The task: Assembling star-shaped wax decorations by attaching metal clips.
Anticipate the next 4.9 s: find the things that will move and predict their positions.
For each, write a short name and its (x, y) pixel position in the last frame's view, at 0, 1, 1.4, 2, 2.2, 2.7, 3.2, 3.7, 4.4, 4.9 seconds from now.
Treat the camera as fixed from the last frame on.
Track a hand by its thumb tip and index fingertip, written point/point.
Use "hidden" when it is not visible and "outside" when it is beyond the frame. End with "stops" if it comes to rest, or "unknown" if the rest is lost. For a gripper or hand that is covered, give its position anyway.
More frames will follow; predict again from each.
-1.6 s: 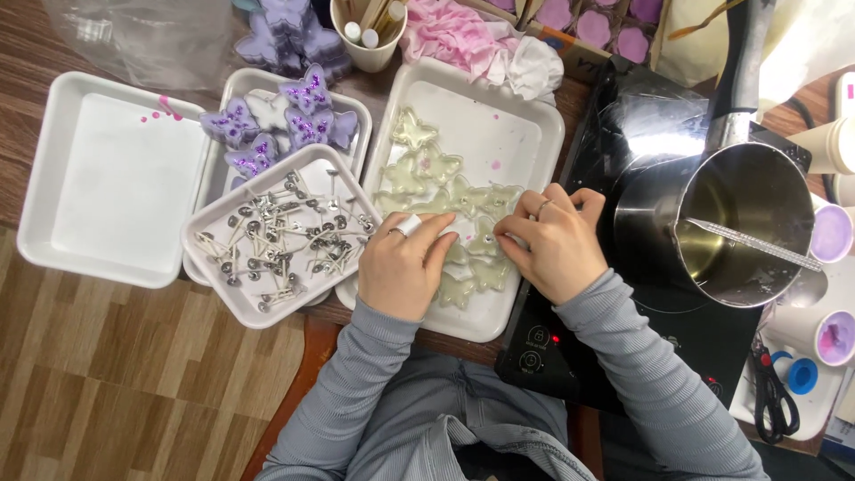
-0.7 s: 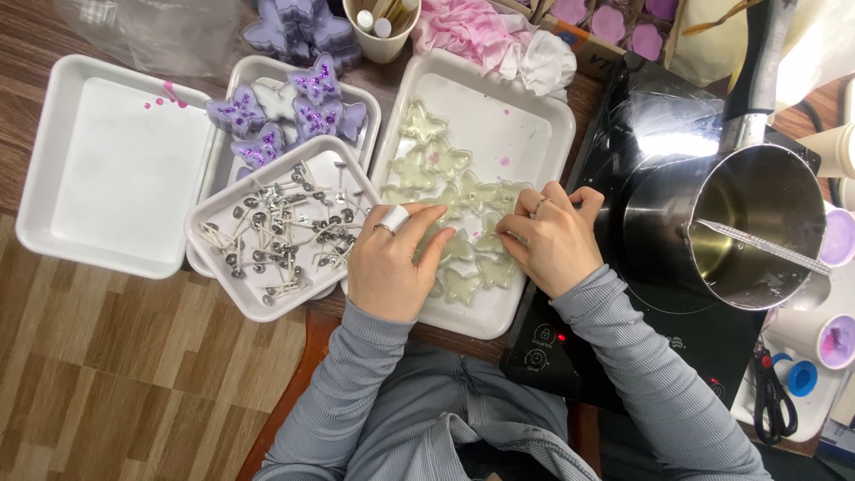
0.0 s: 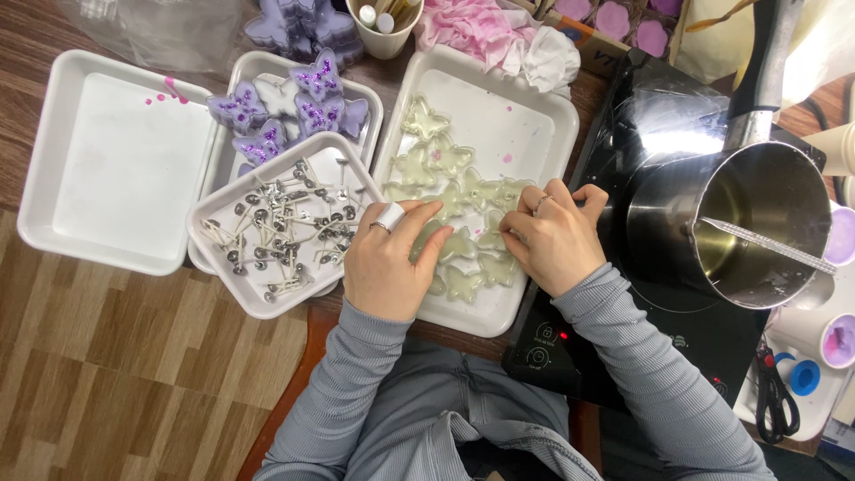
candle wick with metal tab: hidden hidden hidden hidden hidden hidden hidden (309, 238) (343, 223) (452, 248)
candle wick with metal tab: hidden hidden hidden hidden hidden hidden hidden hidden (323, 241) (381, 245)
left hand: (446, 231)/(435, 203) (417, 231)/(407, 202) (326, 252)/(310, 221) (308, 255)/(299, 246) (310, 253)/(300, 245) (315, 262)/(307, 235) (289, 247)/(288, 235) (322, 262)/(302, 228) (328, 251)/(314, 235) (376, 249)/(376, 232)
right hand: (505, 234)/(509, 235) (506, 217)/(506, 206) (374, 237)/(369, 226) (322, 247)/(325, 235) (324, 250)/(324, 241) (330, 223)/(320, 207) (338, 251)/(337, 238) (315, 244)/(320, 234) (358, 221)/(357, 209) (469, 250)/(468, 243)

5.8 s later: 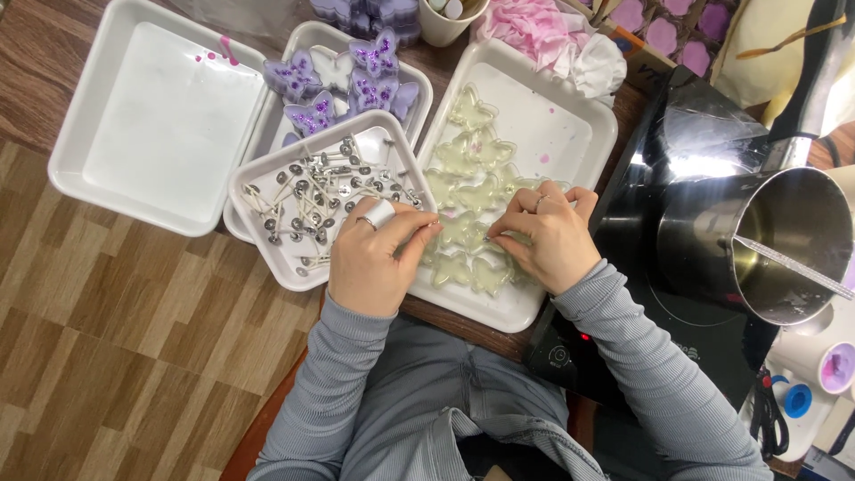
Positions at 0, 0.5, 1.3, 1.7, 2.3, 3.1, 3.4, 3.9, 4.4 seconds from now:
candle wick with metal tab: (436, 223) (431, 223) (425, 224) (429, 226) (517, 261) (500, 275) (494, 269) stops
left hand: (433, 227)/(429, 215) (431, 227)/(426, 216) (428, 226)/(420, 215) (430, 230)/(422, 220) (512, 267)/(502, 256) (483, 235)/(477, 212) (464, 226)/(454, 207) (449, 221)/(435, 200) (440, 221)/(428, 202)
right hand: (493, 244)/(496, 237) (491, 247)/(494, 239) (492, 247)/(494, 239) (505, 239)/(506, 225) (528, 270)/(533, 262) (510, 279)/(517, 273) (500, 277)/(507, 272) stops

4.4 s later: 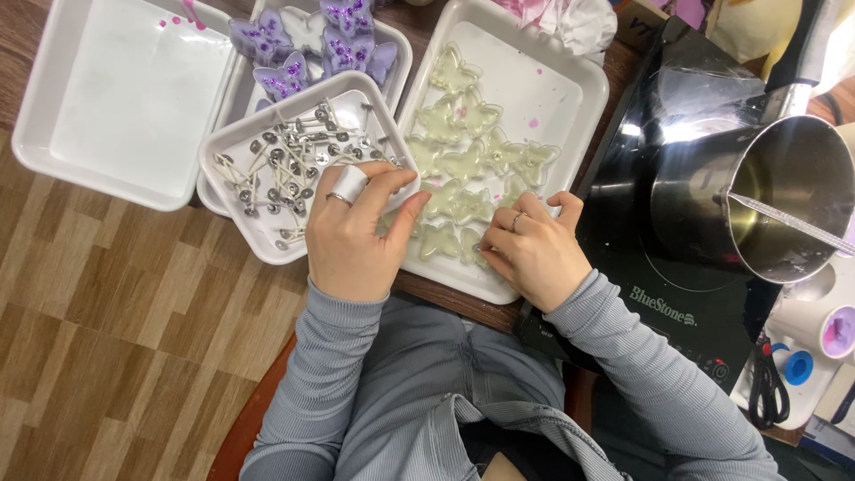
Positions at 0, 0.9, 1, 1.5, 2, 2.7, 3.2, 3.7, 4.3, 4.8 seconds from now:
left hand: (421, 196)/(406, 176) (414, 198)/(399, 175) (413, 198)/(398, 175) (361, 195)/(348, 172) (304, 206)/(289, 184) (314, 217)/(297, 192) (279, 211)/(277, 193) (289, 215)/(274, 185) (284, 200)/(275, 194) (270, 204)/(256, 189)
right hand: (484, 253)/(492, 248) (484, 254)/(491, 249) (485, 253)/(492, 247) (486, 238)/(491, 228) (469, 205)/(474, 196) (388, 212)/(380, 199) (373, 191)/(353, 192) (326, 198)/(303, 182) (327, 177)/(328, 170) (322, 194)/(302, 173)

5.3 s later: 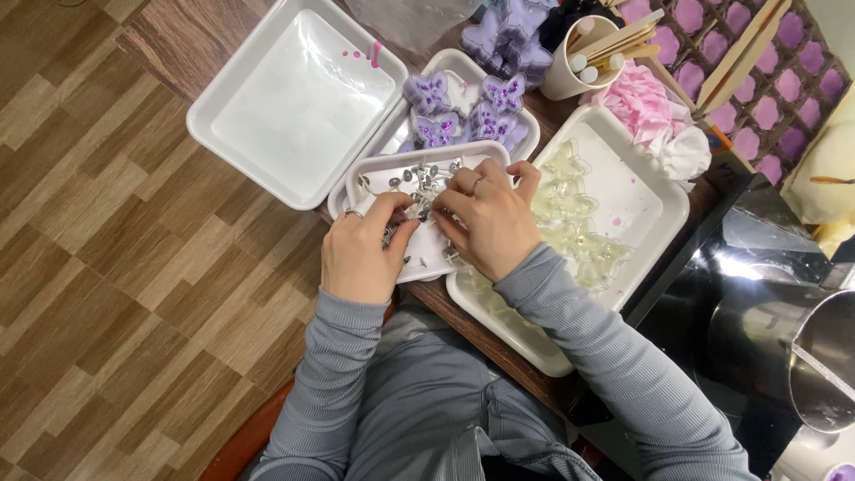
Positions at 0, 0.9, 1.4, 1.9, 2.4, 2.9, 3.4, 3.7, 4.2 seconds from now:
candle wick with metal tab: (425, 211) (572, 269) (603, 307) (594, 306) (587, 306) (589, 306) (600, 306) (600, 306) hidden
left hand: (415, 223)/(406, 202) (554, 280)/(554, 256) (581, 274)/(582, 253) (579, 271)/(580, 246) (570, 267)/(570, 241) (560, 261)/(564, 238) (555, 257)/(559, 234) (550, 257)/(555, 234) (438, 228)/(434, 207)
right hand: (438, 215)/(442, 209) (584, 282)/(589, 269) (611, 317)/(617, 314) (599, 311)/(606, 311) (591, 313)/(597, 311) (593, 312)/(599, 312) (614, 305)/(619, 301) (627, 297)/(631, 291) (523, 253)/(522, 236)

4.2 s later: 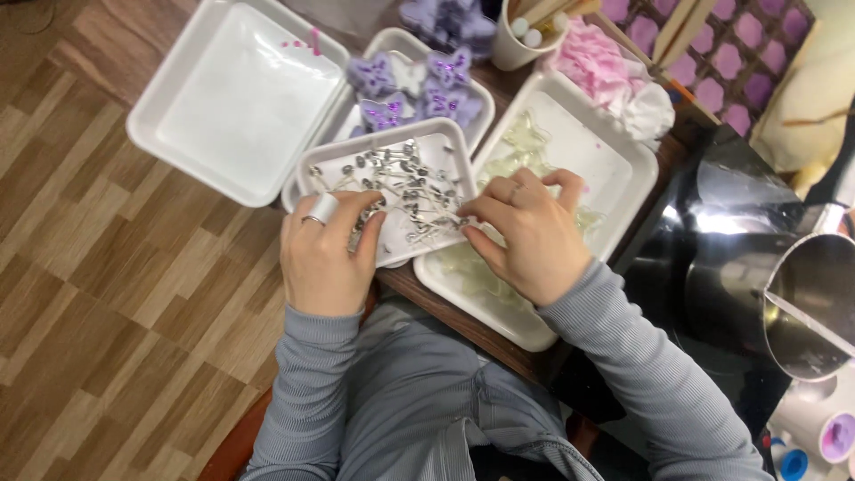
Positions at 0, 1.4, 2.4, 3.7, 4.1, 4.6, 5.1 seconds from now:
left hand: (380, 216)/(372, 194) (306, 207)/(299, 189) (328, 210)/(324, 200) (312, 208)/(308, 196) (328, 216)/(323, 202) (356, 247)/(337, 221) (353, 216)/(337, 200)
right hand: (469, 232)/(466, 215) (388, 193)/(387, 184) (370, 213)/(363, 206) (367, 184)/(366, 177) (369, 203)/(357, 193) (372, 212)/(371, 199) (387, 251)/(380, 236)

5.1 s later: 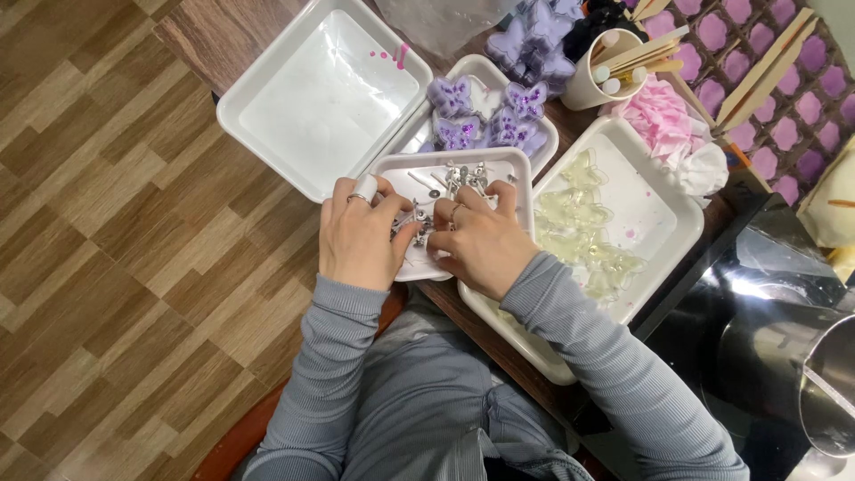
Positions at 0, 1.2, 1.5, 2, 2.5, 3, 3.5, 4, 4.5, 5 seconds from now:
candle wick with metal tab: hidden (473, 234) (504, 243) (547, 272) (535, 294) stops
left hand: (416, 226)/(404, 209) (474, 240)/(466, 223) (500, 255)/(490, 238) (537, 278)/(530, 266) (524, 263)/(520, 238) (521, 262)/(517, 232) (516, 260)/(511, 231) (512, 259)/(507, 227) (508, 255)/(504, 227) (479, 240)/(482, 227)
right hand: (441, 264)/(436, 249) (482, 248)/(480, 232) (514, 254)/(517, 234) (556, 279)/(560, 270) (545, 298)/(553, 292) (535, 297)/(543, 291) (530, 299)/(538, 293) (530, 297)/(537, 292) (529, 301)/(536, 293) (545, 275)/(544, 262)

